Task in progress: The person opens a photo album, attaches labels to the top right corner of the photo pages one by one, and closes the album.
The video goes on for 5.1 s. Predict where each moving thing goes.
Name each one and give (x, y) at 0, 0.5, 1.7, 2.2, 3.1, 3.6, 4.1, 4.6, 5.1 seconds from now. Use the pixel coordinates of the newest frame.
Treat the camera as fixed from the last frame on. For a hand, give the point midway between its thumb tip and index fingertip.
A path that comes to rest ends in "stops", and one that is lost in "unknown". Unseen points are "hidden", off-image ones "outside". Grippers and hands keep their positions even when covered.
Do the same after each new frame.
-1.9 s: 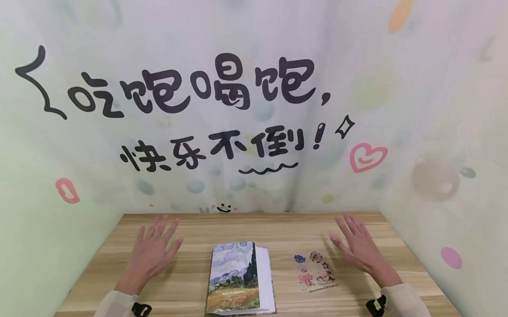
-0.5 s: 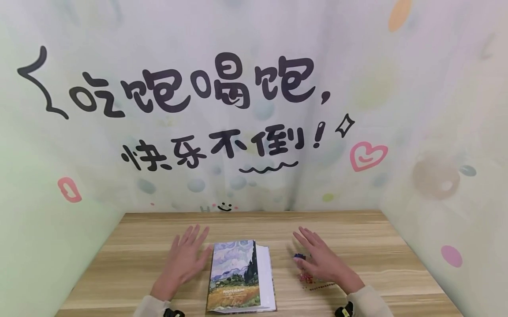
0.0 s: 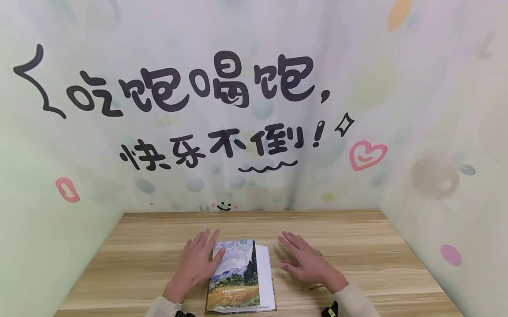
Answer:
photo album with landscape painting cover: (240, 276) (240, 276) (240, 276) (242, 276) (242, 276) (241, 276) (238, 275) (229, 275) (220, 276)
left hand: (221, 239) (233, 243) (258, 252) (257, 252) (244, 241) (234, 237) (216, 234) (195, 235) (176, 244)
right hand: (279, 250) (264, 258) (259, 264) stops

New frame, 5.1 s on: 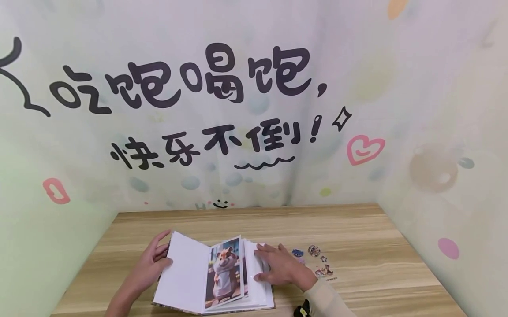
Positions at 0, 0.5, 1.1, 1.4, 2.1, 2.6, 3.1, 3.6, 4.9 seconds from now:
left hand: (171, 244) (162, 257) (163, 262) (164, 263) (165, 264) (165, 264) (166, 264) (166, 264) (173, 252)
right hand: (253, 264) (253, 264) (253, 264) (254, 261) (294, 247) (310, 247) (313, 248) (313, 247) (312, 241)

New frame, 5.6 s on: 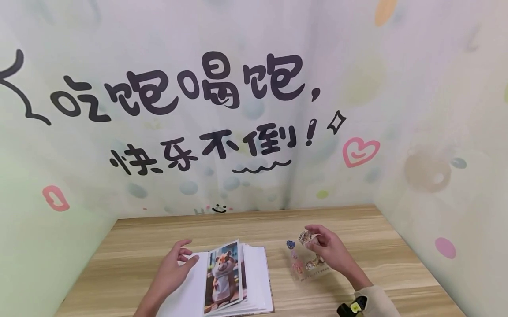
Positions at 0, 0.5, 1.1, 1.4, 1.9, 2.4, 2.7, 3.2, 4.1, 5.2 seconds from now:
clear sticker sheet: (306, 258) (296, 252) (284, 255) (283, 256) (278, 259) (274, 265) (274, 271) (278, 277) (282, 278) (284, 277)
small blue sticker: (291, 245) (278, 239) (264, 244) (263, 247) (263, 251) (266, 253) (268, 255) (269, 256) (273, 259) (277, 258)
left hand: (194, 248) (222, 245) (249, 241) (251, 241) (253, 242) (257, 244) (260, 245) (264, 249) (268, 252) (268, 252)
right hand: (304, 237) (296, 232) (284, 237) (284, 237) (284, 241) (278, 246) (268, 255) (268, 257) (273, 255) (278, 253)

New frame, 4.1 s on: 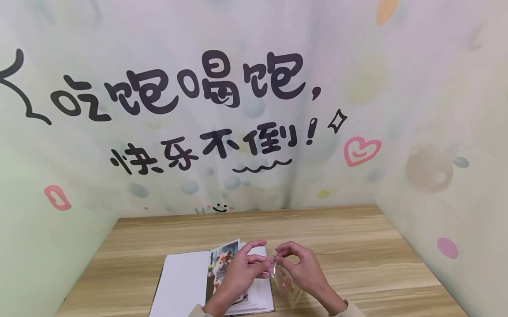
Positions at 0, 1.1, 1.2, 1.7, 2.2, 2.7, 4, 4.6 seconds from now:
clear sticker sheet: (283, 277) (285, 277) (285, 277) (285, 275) (286, 273) (285, 268) (297, 271) (296, 273)
small blue sticker: (274, 259) (277, 258) (277, 258) (278, 256) (280, 255) (287, 248) stops
right hand: (274, 254) (278, 253) (278, 253) (279, 252) (282, 250) (291, 243) stops

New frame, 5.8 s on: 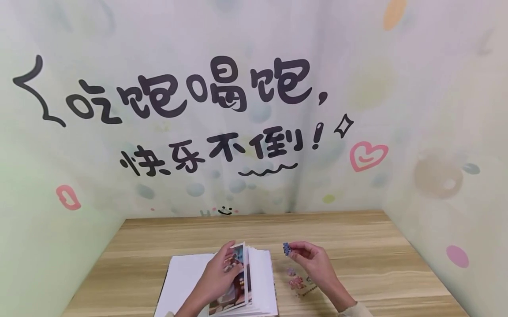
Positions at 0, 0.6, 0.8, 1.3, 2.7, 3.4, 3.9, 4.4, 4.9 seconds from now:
small blue sticker: (287, 249) (285, 254) (283, 254) (274, 255) (247, 253) (241, 256) stops
left hand: (239, 252) (236, 267) (239, 273) (243, 280) stops
right hand: (288, 251) (286, 250) (284, 251) (277, 253) (250, 251) (243, 254) (243, 256) (243, 253) (243, 250)

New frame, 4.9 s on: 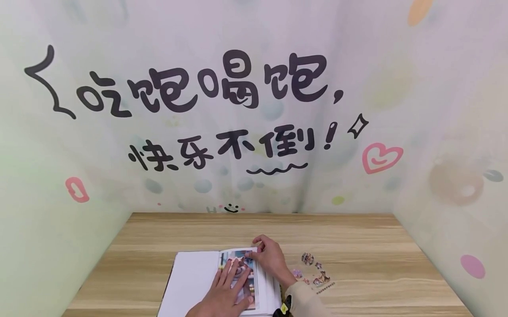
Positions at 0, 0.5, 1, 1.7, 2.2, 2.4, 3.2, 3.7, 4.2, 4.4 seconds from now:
small blue sticker: (248, 258) (249, 257) (249, 257) (249, 257) (249, 257) (249, 257) (249, 257) (247, 251) (233, 243) hidden
right hand: (250, 249) (251, 246) (253, 244) (257, 258) (258, 266) (258, 267) unknown

